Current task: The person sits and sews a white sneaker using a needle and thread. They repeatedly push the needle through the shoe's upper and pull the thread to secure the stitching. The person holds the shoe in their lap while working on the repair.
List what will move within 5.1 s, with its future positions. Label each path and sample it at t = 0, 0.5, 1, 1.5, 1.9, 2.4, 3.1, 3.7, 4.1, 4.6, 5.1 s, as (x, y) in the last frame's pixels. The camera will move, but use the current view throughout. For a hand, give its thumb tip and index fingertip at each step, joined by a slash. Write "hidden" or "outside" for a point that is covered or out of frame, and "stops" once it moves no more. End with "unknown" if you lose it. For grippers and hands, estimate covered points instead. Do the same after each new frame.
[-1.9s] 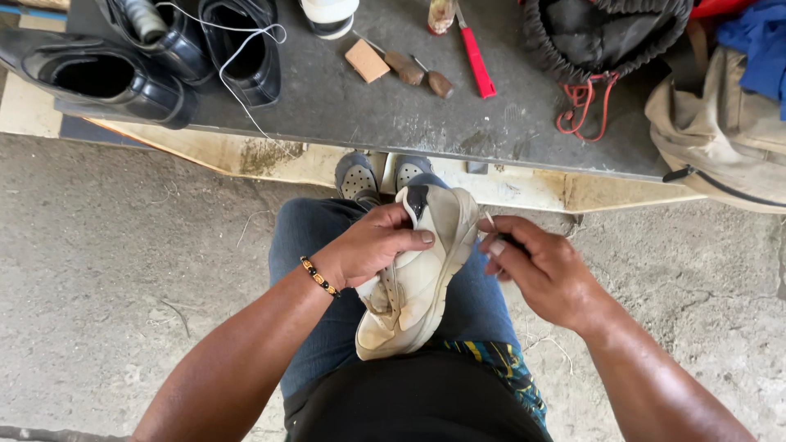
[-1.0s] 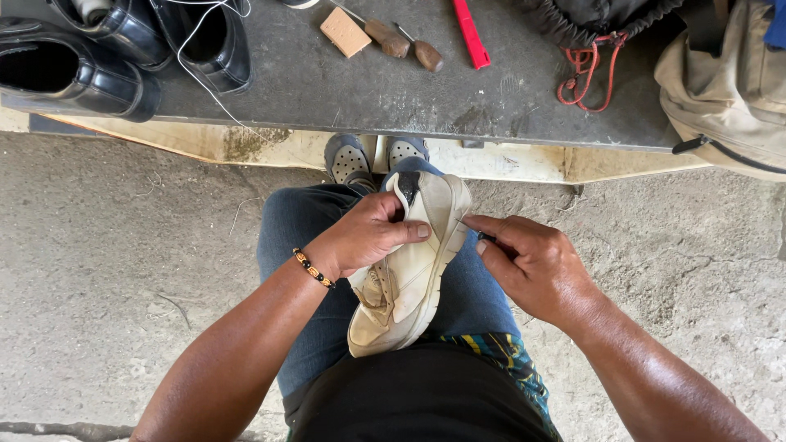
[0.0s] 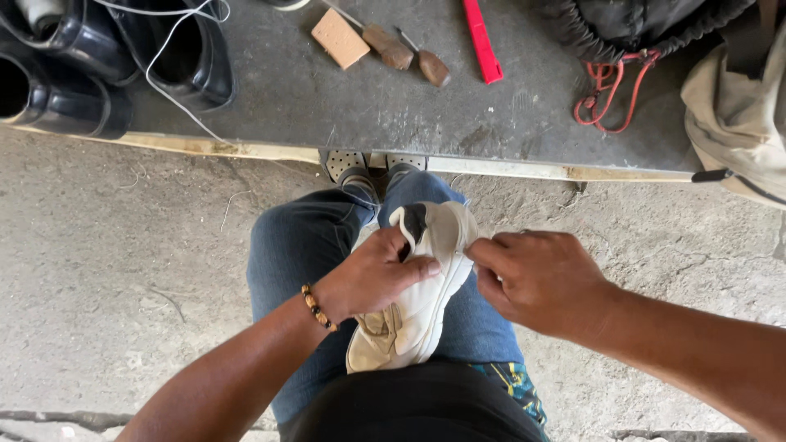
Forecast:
white and grey sneaker: (414, 297) (415, 296) (417, 302) (419, 297) (420, 294) (423, 281) (423, 282) (422, 283) (432, 297) (439, 297) (441, 294)
stitching awl with dark red handle: hidden hidden (471, 225) (471, 229) (471, 232) (471, 235) (470, 238) (506, 235) (496, 245) (510, 242) (512, 247)
white sewing thread: hidden hidden hidden (372, 281) (358, 278) hidden hidden hidden (487, 240) (496, 229) (488, 234)
left hand: (429, 261)/(434, 255) (448, 261)/(445, 259) (382, 206)/(380, 197) (367, 267)/(369, 268) (347, 284)/(366, 278) (418, 226)/(429, 222) (414, 242)/(420, 233) (420, 233)/(434, 218) (434, 242)/(438, 209) stops
right hand: (481, 263)/(486, 271) (471, 265)/(486, 255) (462, 241)/(466, 225) (463, 238)/(472, 227) (467, 237)/(472, 225) (467, 246)/(475, 234) (463, 247)/(472, 237) (465, 248)/(524, 227) (498, 244)/(494, 248) (502, 249)/(498, 231) (502, 246)/(493, 228)

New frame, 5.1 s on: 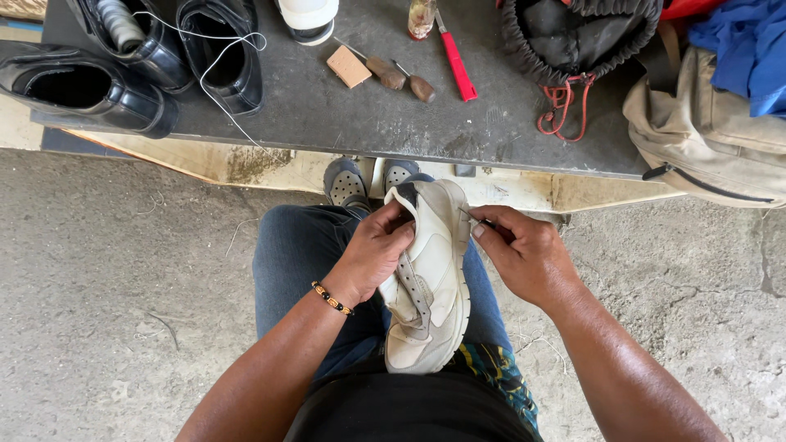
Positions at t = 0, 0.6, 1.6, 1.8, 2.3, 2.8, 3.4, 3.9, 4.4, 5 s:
stitching awl with dark red handle: (489, 225) (491, 223) (488, 219) (486, 222) (483, 218) (456, 205) (462, 207) (464, 207) (465, 206) (506, 205)
white sewing thread: (468, 215) (468, 213) (471, 210) (467, 216) hidden hidden (384, 231) (394, 215) (436, 206) (485, 196)
left hand: (421, 225)/(429, 200) (422, 224)/(432, 203) (425, 221)/(432, 209) (406, 236)/(424, 228) (409, 231)/(429, 214) (417, 228)/(436, 215) (374, 237)/(377, 230) (391, 213)/(396, 211) (420, 223)/(429, 207) (422, 217)/(434, 198)
right hand: (480, 224)/(472, 210) (483, 229)/(476, 216) (481, 223)/(473, 208) (479, 228)/(469, 212) (483, 222)/(469, 210) (461, 212)/(457, 208) (462, 214)/(468, 208) (462, 208)/(470, 205) (458, 217)/(465, 204) (513, 202)/(502, 204)

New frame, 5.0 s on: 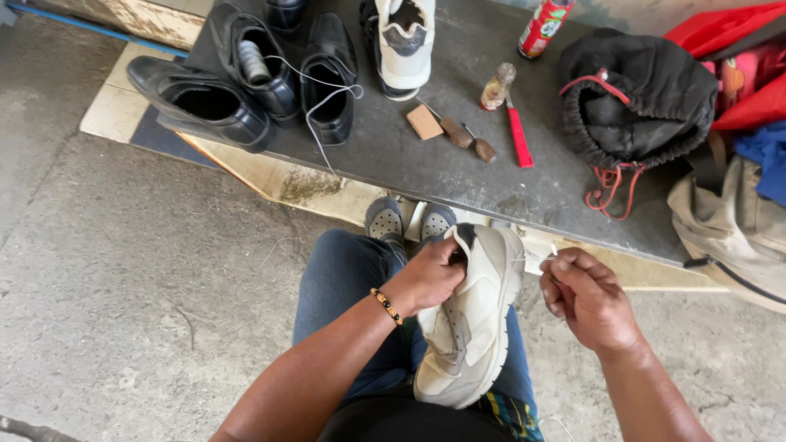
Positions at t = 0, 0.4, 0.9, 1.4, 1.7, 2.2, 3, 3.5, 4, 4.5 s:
stitching awl with dark red handle: (553, 268) (539, 272) (542, 266) (541, 254) (540, 260) outside (551, 277) (542, 279) (540, 284) (610, 310)
white sewing thread: (533, 255) (540, 255) (524, 253) (522, 250) (526, 258) (529, 260) (533, 264) (444, 252) (424, 243) (628, 271)
left hand: (471, 264)/(483, 248) (455, 265)/(463, 262) (487, 270)/(459, 204) (486, 273)/(463, 207) (486, 275)/(462, 207) (476, 282)/(462, 222) (480, 279)/(453, 217) (434, 257)/(431, 254) (409, 237)/(382, 246) (483, 283)/(458, 288)
right hand: (560, 266)/(549, 266) (501, 277)/(527, 267) (534, 272)/(532, 260) (531, 262)/(530, 246) (540, 263)/(536, 252) outside (512, 270)/(530, 261) (503, 275)/(526, 284) (506, 278)/(529, 288) (610, 279)/(600, 274)

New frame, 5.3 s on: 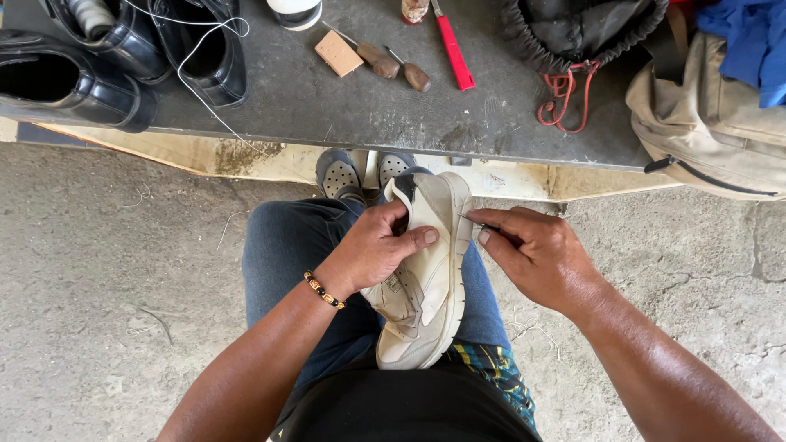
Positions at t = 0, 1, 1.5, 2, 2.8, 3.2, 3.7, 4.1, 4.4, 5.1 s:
white and grey sneaker: (425, 270) (425, 258) (423, 257) (421, 264) (421, 277) (418, 279) (416, 282) (410, 281) stops
stitching awl with dark red handle: (491, 228) (479, 213) (475, 217) (460, 212) hidden hidden (463, 199) (465, 205) stops
white sewing thread: hidden hidden hidden hidden (368, 214) (349, 206) (381, 240) (379, 237) (360, 239) (355, 224)
left hand: (433, 232)/(420, 237) (444, 236)/(409, 237) (444, 236)/(408, 240) (446, 235)/(415, 235) (339, 224)/(345, 220) (316, 209)/(314, 189) (380, 241)/(383, 229) (366, 245)/(369, 241) (339, 236)/(341, 239) (323, 231)/(327, 226)
right hand: (483, 228)/(470, 212) (481, 222)/(480, 218) (471, 223)/(484, 218) (461, 221)/(471, 209) (463, 210)/(467, 201) (457, 216)/(458, 200) (451, 211)/(460, 203) (459, 215)/(465, 205) stops

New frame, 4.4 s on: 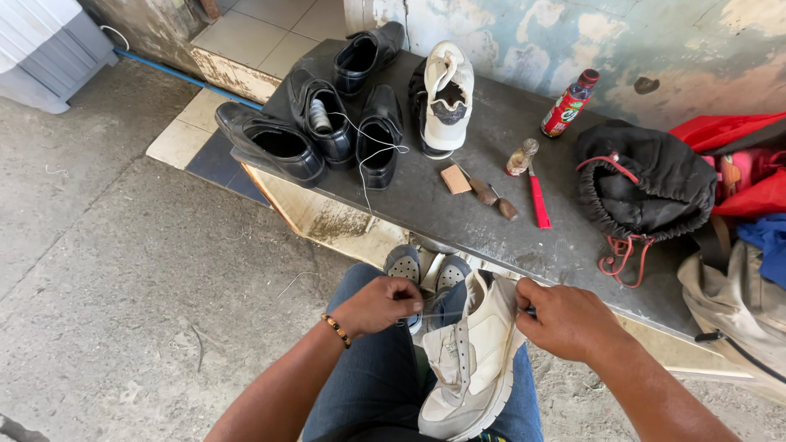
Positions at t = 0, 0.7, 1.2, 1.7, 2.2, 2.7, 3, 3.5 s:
white and grey sneaker: (474, 356) (472, 358) (485, 358) (481, 358) (487, 352) stops
stitching awl with dark red handle: (528, 311) (527, 312) (532, 304) (542, 312) (631, 325) (548, 327) (554, 317) (559, 312)
white sewing thread: (436, 314) (449, 293) (513, 296) (577, 298) (643, 301) (415, 280) (451, 288) (541, 307)
left hand: (420, 305)/(420, 309) (424, 291)/(427, 288) (482, 305)/(494, 297) (479, 316)/(492, 310) (487, 313)/(497, 301) (361, 255)/(361, 254) (486, 299)/(467, 253) (498, 309)/(481, 249)
right hand: (524, 318)/(530, 312) (525, 321)/(529, 311) (527, 313)/(532, 307) (526, 317)/(545, 312) (636, 315)/(629, 313) (519, 322)/(538, 317) (548, 321)/(545, 309) (551, 314)/(548, 301)

